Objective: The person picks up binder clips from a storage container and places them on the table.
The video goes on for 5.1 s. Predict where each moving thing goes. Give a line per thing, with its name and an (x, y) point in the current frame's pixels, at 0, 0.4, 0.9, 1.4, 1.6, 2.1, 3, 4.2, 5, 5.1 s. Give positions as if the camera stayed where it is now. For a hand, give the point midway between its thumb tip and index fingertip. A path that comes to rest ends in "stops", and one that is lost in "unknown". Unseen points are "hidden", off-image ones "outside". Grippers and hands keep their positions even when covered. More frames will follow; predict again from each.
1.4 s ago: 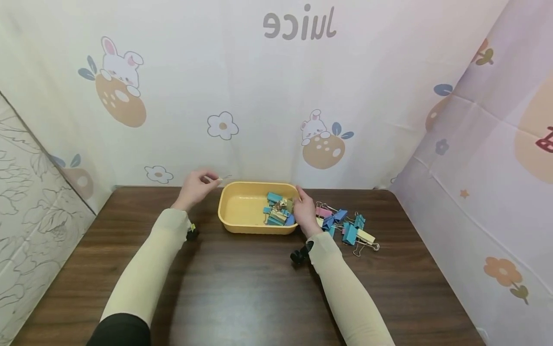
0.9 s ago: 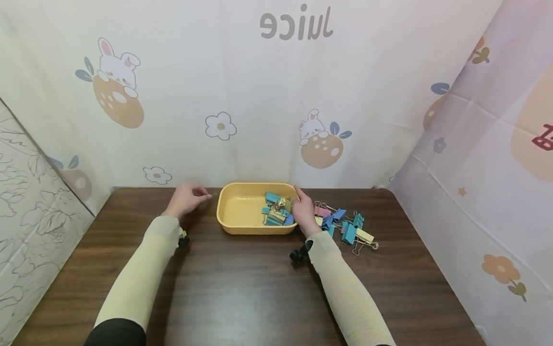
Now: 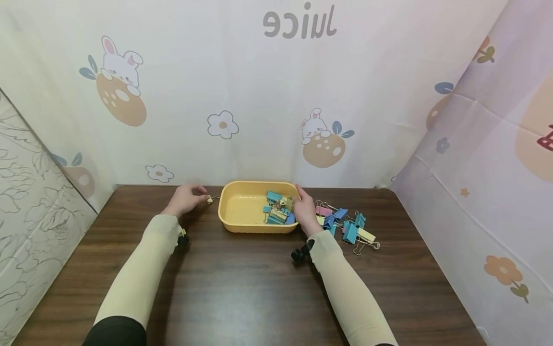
large blue binder clip: (289, 219) (289, 219) (289, 219) (289, 219) (289, 219) (289, 219) (287, 214) (239, 190) (209, 202) (210, 204)
left hand: (214, 195) (230, 183) (262, 193) (279, 212) (284, 215) (285, 216) (286, 206) (228, 189) (200, 204) (201, 205)

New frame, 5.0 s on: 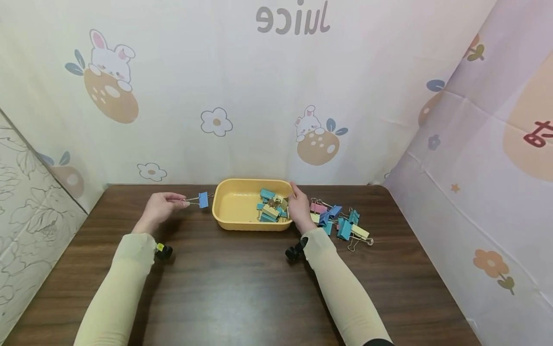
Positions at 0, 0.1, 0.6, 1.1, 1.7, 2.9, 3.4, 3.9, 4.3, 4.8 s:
left hand: (194, 202) (195, 203) (197, 209) (196, 210) (201, 199) (271, 208) (276, 208) (277, 211) stops

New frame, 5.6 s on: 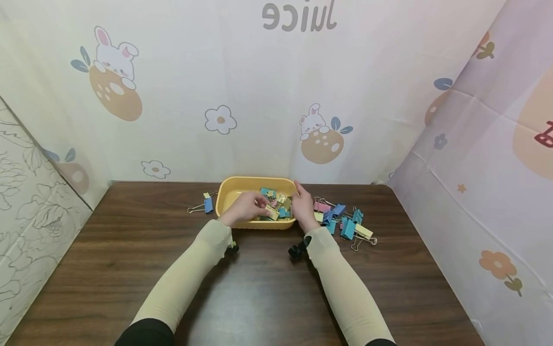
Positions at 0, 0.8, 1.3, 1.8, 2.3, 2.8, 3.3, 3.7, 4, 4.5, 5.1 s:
large yellow binder clip: (271, 212) (258, 195) (222, 186) (194, 201) (194, 219) (190, 220) stops
left hand: (279, 212) (262, 192) (225, 184) (195, 198) (196, 216) (191, 218) (190, 215) (206, 202) (230, 200) (263, 210) (276, 216)

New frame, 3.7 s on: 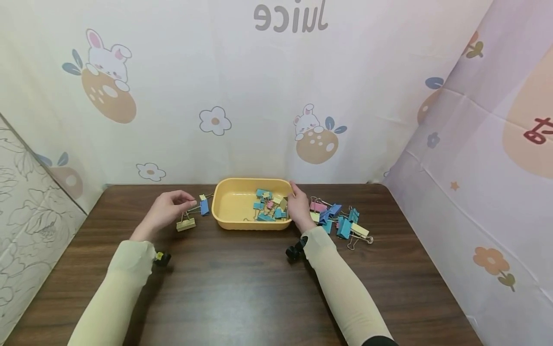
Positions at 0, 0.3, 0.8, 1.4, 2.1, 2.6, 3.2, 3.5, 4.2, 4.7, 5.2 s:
small blue binder clip: hidden hidden hidden hidden hidden hidden hidden (258, 216) (258, 209) (237, 193) (201, 194)
left hand: (201, 203) (225, 201) (259, 211) (271, 217) (271, 220) (268, 220) (268, 218) (269, 218) (268, 211) (248, 193) (210, 192)

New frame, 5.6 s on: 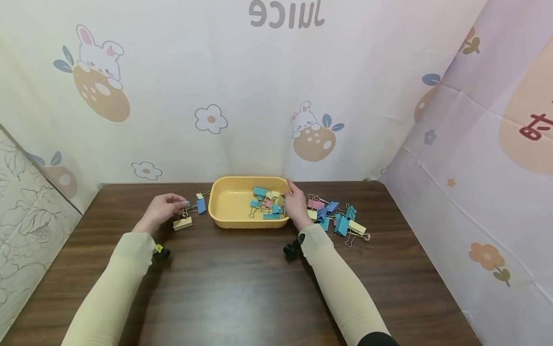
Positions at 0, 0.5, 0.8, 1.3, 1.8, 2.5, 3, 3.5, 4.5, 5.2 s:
left hand: (193, 203) (193, 205) (195, 198) (222, 192) (259, 212) (275, 216) (275, 218) (274, 217) (277, 215) (286, 217)

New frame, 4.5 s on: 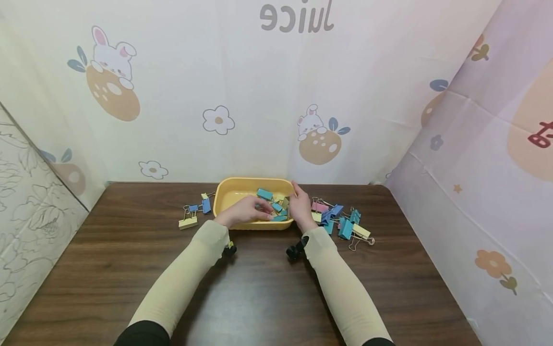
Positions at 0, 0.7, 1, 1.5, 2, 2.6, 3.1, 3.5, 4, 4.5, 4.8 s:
large teal binder clip: (279, 218) hidden hidden hidden hidden hidden (277, 219) (270, 218) (262, 212) (260, 208) (254, 209)
left hand: (281, 217) (290, 219) (287, 218) (283, 221) (284, 220) (278, 220) (280, 219) (279, 216) (271, 208) (265, 204) (259, 202)

